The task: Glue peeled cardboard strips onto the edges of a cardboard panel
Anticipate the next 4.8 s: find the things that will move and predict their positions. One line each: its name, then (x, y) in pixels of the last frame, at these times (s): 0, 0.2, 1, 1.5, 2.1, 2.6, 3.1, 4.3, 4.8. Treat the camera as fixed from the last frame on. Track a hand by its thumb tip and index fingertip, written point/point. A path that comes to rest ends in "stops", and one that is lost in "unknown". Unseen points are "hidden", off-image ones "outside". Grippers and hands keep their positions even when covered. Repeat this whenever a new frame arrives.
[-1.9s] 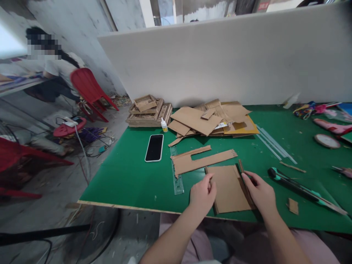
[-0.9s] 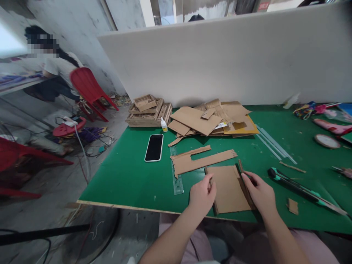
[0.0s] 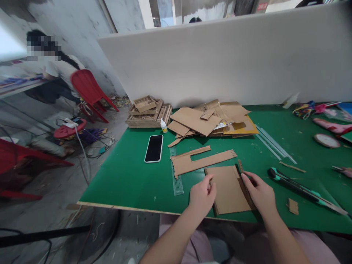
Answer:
square cardboard panel with raised edge: (229, 190) (228, 190) (228, 190) (231, 190) (231, 191) (220, 186) (222, 166) (219, 162) (218, 163)
narrow cardboard strip: (246, 184) (247, 184) (246, 184) (245, 187) (246, 186) (239, 184) (244, 177) stops
left hand: (213, 185)/(215, 177) (213, 185)/(215, 177) (212, 182)/(207, 170) (216, 182)/(211, 172) (216, 180)/(212, 172) (204, 177)/(199, 170) (209, 156)/(206, 149) (143, 117)/(146, 119) (149, 119)/(151, 122)
right hand: (243, 175)/(244, 174) (243, 175)/(243, 174) (243, 175)/(244, 174) (244, 176)/(242, 174) (243, 179)/(241, 174) (240, 179)/(238, 176) (241, 168)/(240, 163) (231, 161)/(228, 162) (230, 163)/(229, 166)

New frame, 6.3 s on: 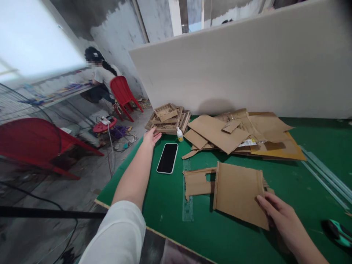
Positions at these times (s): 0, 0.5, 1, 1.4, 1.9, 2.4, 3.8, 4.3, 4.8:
square cardboard panel with raised edge: (239, 194) (239, 194) (240, 190) (289, 191) (334, 180) outside (349, 196) (339, 220) (336, 219)
right hand: (256, 196)/(254, 196) (256, 197)/(254, 197) (261, 196)/(257, 197) (302, 207)/(298, 209) (345, 189)/(330, 185) outside/(340, 179) outside outside outside

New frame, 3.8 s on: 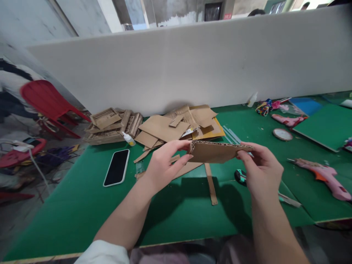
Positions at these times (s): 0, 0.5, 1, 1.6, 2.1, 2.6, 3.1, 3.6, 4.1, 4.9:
square cardboard panel with raised edge: (218, 152) (216, 169) (215, 169) (216, 165) (216, 167) (217, 166) (205, 158) (200, 167) (198, 156) (190, 154)
left hand: (189, 156)/(191, 144) (186, 155)/(190, 137) (186, 156)/(190, 142) (185, 159)/(189, 148) (185, 160)/(189, 152) (189, 162)/(193, 138) (187, 158)/(191, 153) (197, 162)/(200, 156) (193, 163)/(197, 154) (197, 172)/(205, 163)
right hand: (239, 151)/(242, 143) (242, 151)/(243, 145) (240, 153)/(241, 146) (242, 156)/(244, 148) (241, 156)/(242, 148) (244, 151)/(244, 145) (235, 152)/(248, 138) (213, 166)/(207, 155) (215, 173)/(211, 160) (212, 179)/(211, 164)

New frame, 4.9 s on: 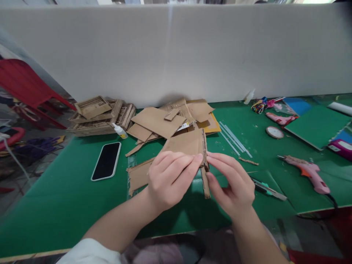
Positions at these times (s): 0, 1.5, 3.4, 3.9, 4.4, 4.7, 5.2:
square cardboard panel with raised edge: (186, 149) (194, 143) (191, 189) (188, 193) stops
narrow cardboard strip: (205, 180) (205, 180) (205, 180) (207, 167) (210, 176) (209, 178) (223, 186)
left hand: (193, 167)/(203, 159) (168, 130)/(165, 118) (212, 202)/(207, 187) (222, 179)/(217, 168) (213, 173)/(213, 159) (214, 171)/(208, 158) (229, 181)/(220, 164)
right hand: (208, 174)/(209, 159) (222, 147)/(219, 149) (283, 167)/(278, 168) (281, 166)/(276, 166) (277, 167)/(272, 167) (278, 167)/(273, 167) (276, 168)/(270, 167)

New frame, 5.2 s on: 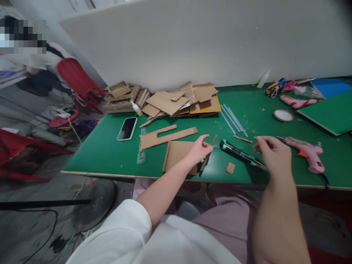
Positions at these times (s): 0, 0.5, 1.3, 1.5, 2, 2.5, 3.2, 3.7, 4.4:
narrow cardboard strip: (209, 153) (204, 150) (201, 151) (194, 150) (192, 148) (193, 149) (194, 149) (196, 150) (194, 146)
left hand: (212, 146)/(209, 135) (205, 147)/(201, 138) (169, 147)/(166, 141) (187, 149)/(185, 138) (192, 153)/(189, 141) (194, 157)/(193, 142) (193, 155)/(192, 142) (196, 157)/(197, 145) (196, 155)/(192, 140)
right hand: (257, 138)/(255, 139) (199, 158)/(206, 161) (201, 157)/(208, 162) (196, 159)/(201, 164) (199, 154)/(194, 146) (199, 156)/(193, 151) (201, 156)/(194, 149) (201, 153)/(197, 150) (202, 152)/(194, 146)

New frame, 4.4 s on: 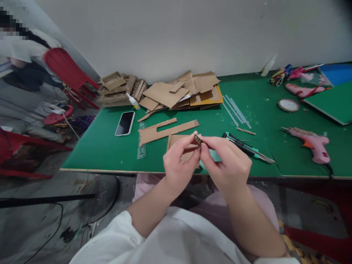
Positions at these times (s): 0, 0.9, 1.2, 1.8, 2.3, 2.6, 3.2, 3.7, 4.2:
left hand: (200, 150)/(196, 134) (201, 152)/(203, 134) (201, 152)/(204, 134) (202, 147)/(202, 132) (196, 140)/(198, 130) (196, 140)/(197, 129) (198, 140)/(199, 132) (196, 140)/(200, 134) (195, 140)/(197, 130)
right hand: (206, 146)/(199, 141) (208, 146)/(204, 141) (209, 144)/(207, 142) (206, 144)/(203, 138) (201, 145)/(199, 137) (201, 145)/(199, 138) (199, 145)/(197, 137) (197, 144)/(196, 138) (199, 144)/(194, 136)

